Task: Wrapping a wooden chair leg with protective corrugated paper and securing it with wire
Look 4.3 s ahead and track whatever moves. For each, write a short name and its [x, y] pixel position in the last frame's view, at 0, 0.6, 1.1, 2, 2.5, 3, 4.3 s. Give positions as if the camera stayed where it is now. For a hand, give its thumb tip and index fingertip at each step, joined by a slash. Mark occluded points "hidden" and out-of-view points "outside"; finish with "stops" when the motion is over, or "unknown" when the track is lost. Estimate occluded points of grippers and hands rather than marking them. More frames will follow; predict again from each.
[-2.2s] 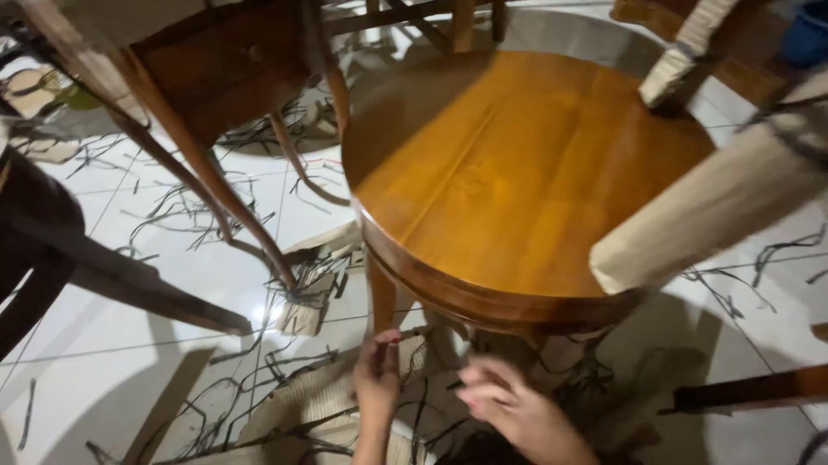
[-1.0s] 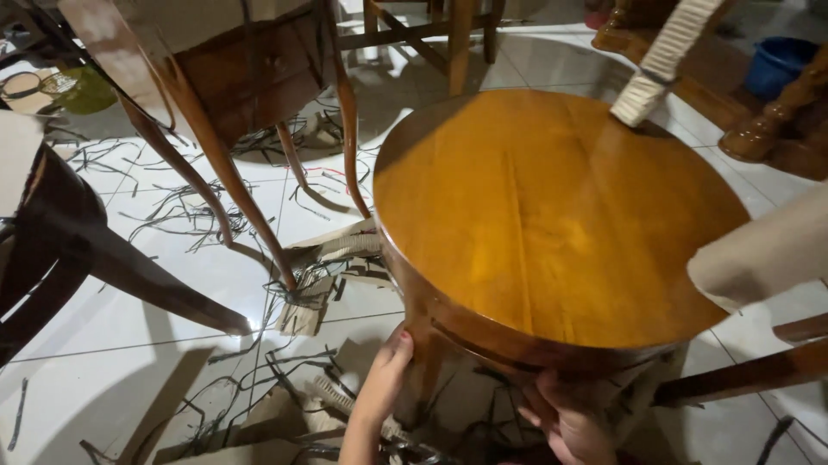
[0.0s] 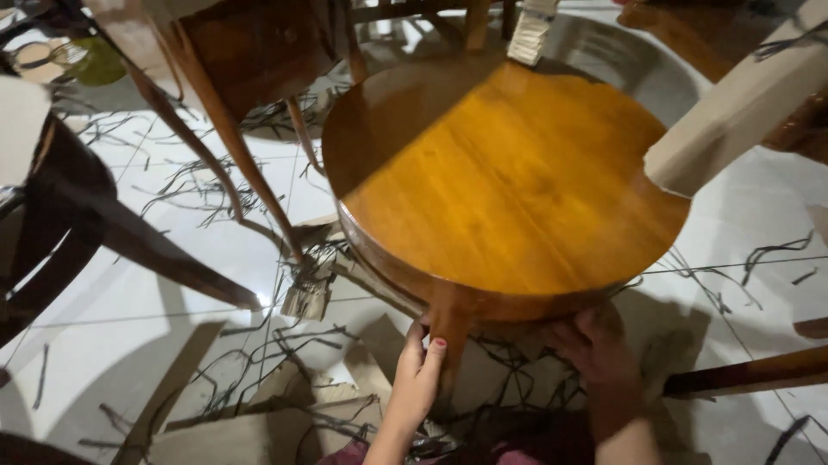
round wooden table: [507, 187] [521, 178] stops
piece of brown corrugated paper: [378, 351] [368, 375] [417, 386] [441, 378] [441, 375] [462, 366] [457, 355]
left hand: [440, 332]/[435, 309] outside/[433, 458] [409, 422]/[404, 380] [440, 391]/[440, 384] [437, 388]/[436, 380] [446, 387]/[428, 367] [443, 358]/[431, 346]
right hand: [569, 328]/[566, 309] [384, 434]/[410, 386] [468, 412]/[457, 404] [442, 442]/[436, 439] [534, 388]/[534, 390] [528, 402]/[521, 380] [477, 363]/[480, 362]

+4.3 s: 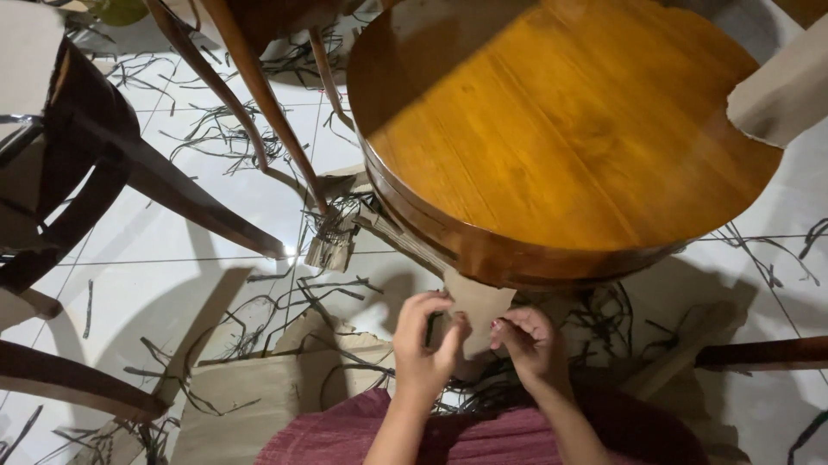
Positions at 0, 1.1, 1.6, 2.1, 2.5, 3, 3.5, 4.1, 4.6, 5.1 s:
piece of brown corrugated paper: [477, 316] [462, 337] [447, 327] [445, 340] [413, 332] [447, 340] stops
black tie wire: [498, 323] hidden hidden [425, 261] [417, 285] [469, 300] [477, 306] [485, 313] [490, 320] [489, 323]
left hand: [462, 318]/[449, 305] [480, 298]/[476, 266] [460, 267]/[464, 260] [443, 256]/[444, 256] [417, 277]/[426, 278] [478, 301]/[474, 292] [484, 311]/[485, 313] [468, 313]/[489, 322] [481, 326]/[481, 327] [478, 324]/[481, 320]
right hand: [497, 325]/[499, 324] [508, 305]/[509, 292] [509, 295]/[518, 290] [502, 305]/[510, 298] [470, 287]/[500, 322] [502, 315]/[498, 304] [477, 336]/[476, 327] [496, 321]/[501, 308] [513, 323]/[514, 297] [512, 319]/[510, 312]

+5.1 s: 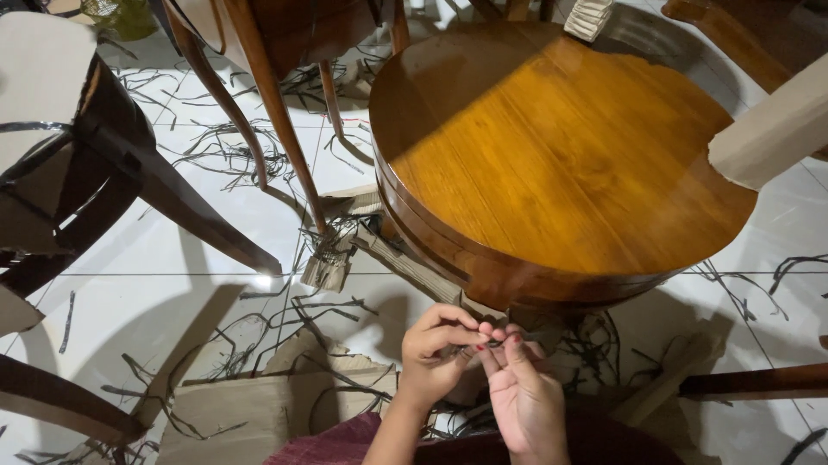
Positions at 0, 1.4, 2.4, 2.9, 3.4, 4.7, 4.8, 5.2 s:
black tie wire: [490, 344] [493, 321] [488, 322] [481, 314] [480, 315] [489, 321] stops
left hand: [481, 343]/[484, 339] [483, 332]/[481, 331] [483, 335]/[484, 341] [487, 337]/[462, 309] [485, 336]/[447, 293] outside outside/[507, 459] outside/[506, 456]
right hand: [511, 341]/[509, 334] [515, 322]/[507, 312] [504, 341]/[494, 336] [515, 342]/[492, 323] [501, 333]/[495, 332] [549, 382]/[542, 384] [540, 380]/[538, 385] [504, 352]/[509, 347]

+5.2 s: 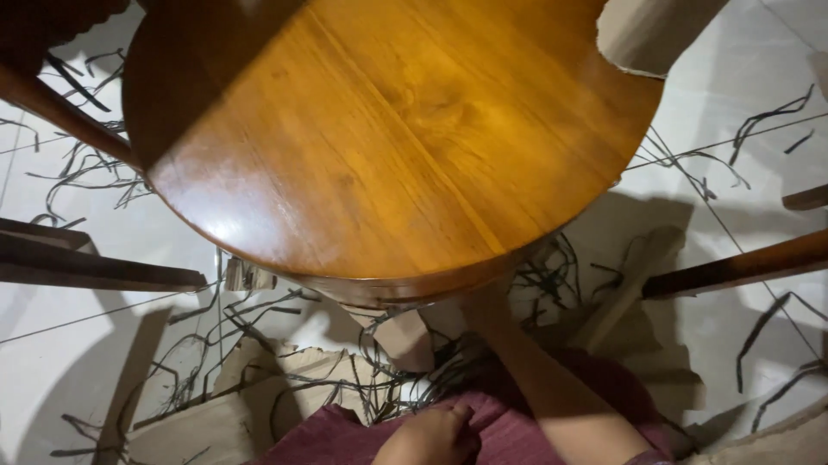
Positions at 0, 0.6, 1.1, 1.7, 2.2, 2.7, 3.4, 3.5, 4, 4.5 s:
black tie wire: hidden hidden [499, 320] [442, 366] [411, 354] [348, 326] [353, 309] [354, 307] [358, 295] [393, 351]
left hand: [474, 439]/[467, 422] [479, 452]/[470, 420] [485, 404]/[471, 338] [405, 361]/[430, 363] [374, 351]/[390, 363] [348, 337]/[365, 333] [372, 306]/[395, 321] [370, 307]/[393, 322] [353, 302]/[361, 297] [390, 355]/[387, 352]
right hand: [465, 302]/[470, 294] [465, 291]/[477, 291] [519, 324]/[515, 313] [530, 314]/[526, 295] [457, 354]/[464, 364] [535, 306]/[542, 311] [513, 259]/[512, 268] [503, 263]/[503, 270] [437, 287]/[446, 300] [434, 360]/[429, 350]

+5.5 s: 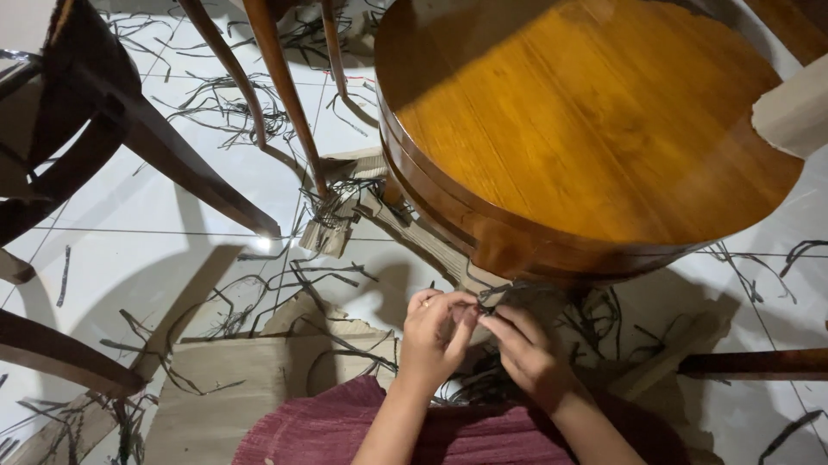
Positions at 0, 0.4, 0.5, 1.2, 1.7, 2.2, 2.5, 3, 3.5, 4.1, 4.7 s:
black tie wire: [479, 310] [472, 309] [477, 317] [479, 308] [483, 311] [486, 316] [492, 308] [497, 331] [488, 305] [493, 312] [497, 327]
left hand: [476, 312]/[475, 302] [460, 317]/[466, 315] [477, 324]/[485, 321] [460, 306]/[471, 314] [477, 321]/[469, 312] [468, 323]/[475, 325] [469, 318]/[477, 337] [495, 335]/[491, 322] [486, 310]/[490, 320] [483, 311]/[484, 312] [479, 340]/[483, 321]
right hand: [507, 329]/[485, 317] [496, 321]/[489, 318] [497, 320]/[489, 318] [529, 306]/[512, 304] [516, 298]/[516, 298] [511, 316]/[505, 320] [514, 303]/[508, 305] [511, 331]/[513, 327] [508, 319]/[502, 311] [517, 321]/[508, 317] [506, 320]/[500, 314]

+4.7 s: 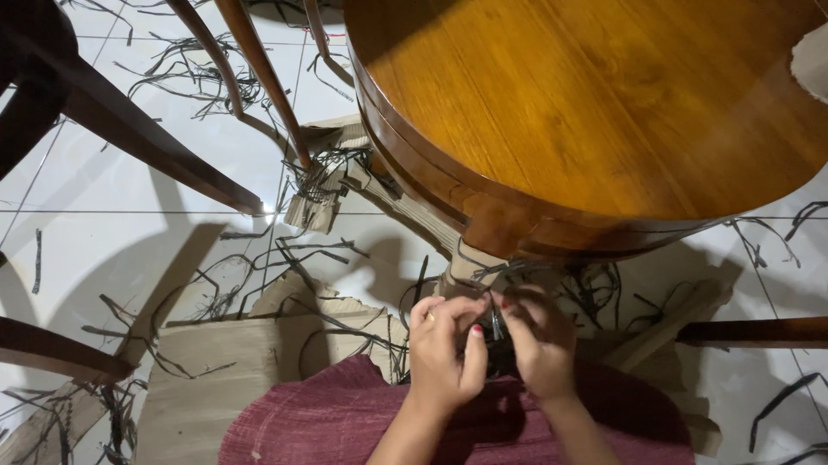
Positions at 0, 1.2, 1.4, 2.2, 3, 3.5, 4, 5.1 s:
black tie wire: [494, 311] [485, 300] [489, 296] [489, 295] [499, 295] [495, 310] [500, 295] [485, 295]
left hand: [474, 328]/[478, 307] [476, 304]/[453, 303] [453, 295]/[437, 300] [477, 305]/[476, 300] [473, 304]/[484, 312] [490, 311]/[493, 306] [483, 291]/[490, 304] [476, 307]/[475, 307]
right hand: [504, 303]/[497, 297] [487, 307]/[486, 294] [508, 296]/[505, 291] [511, 298]/[501, 293] [517, 294]/[515, 294] [499, 318]/[501, 321] [518, 309]/[515, 297] [503, 307]/[495, 302]

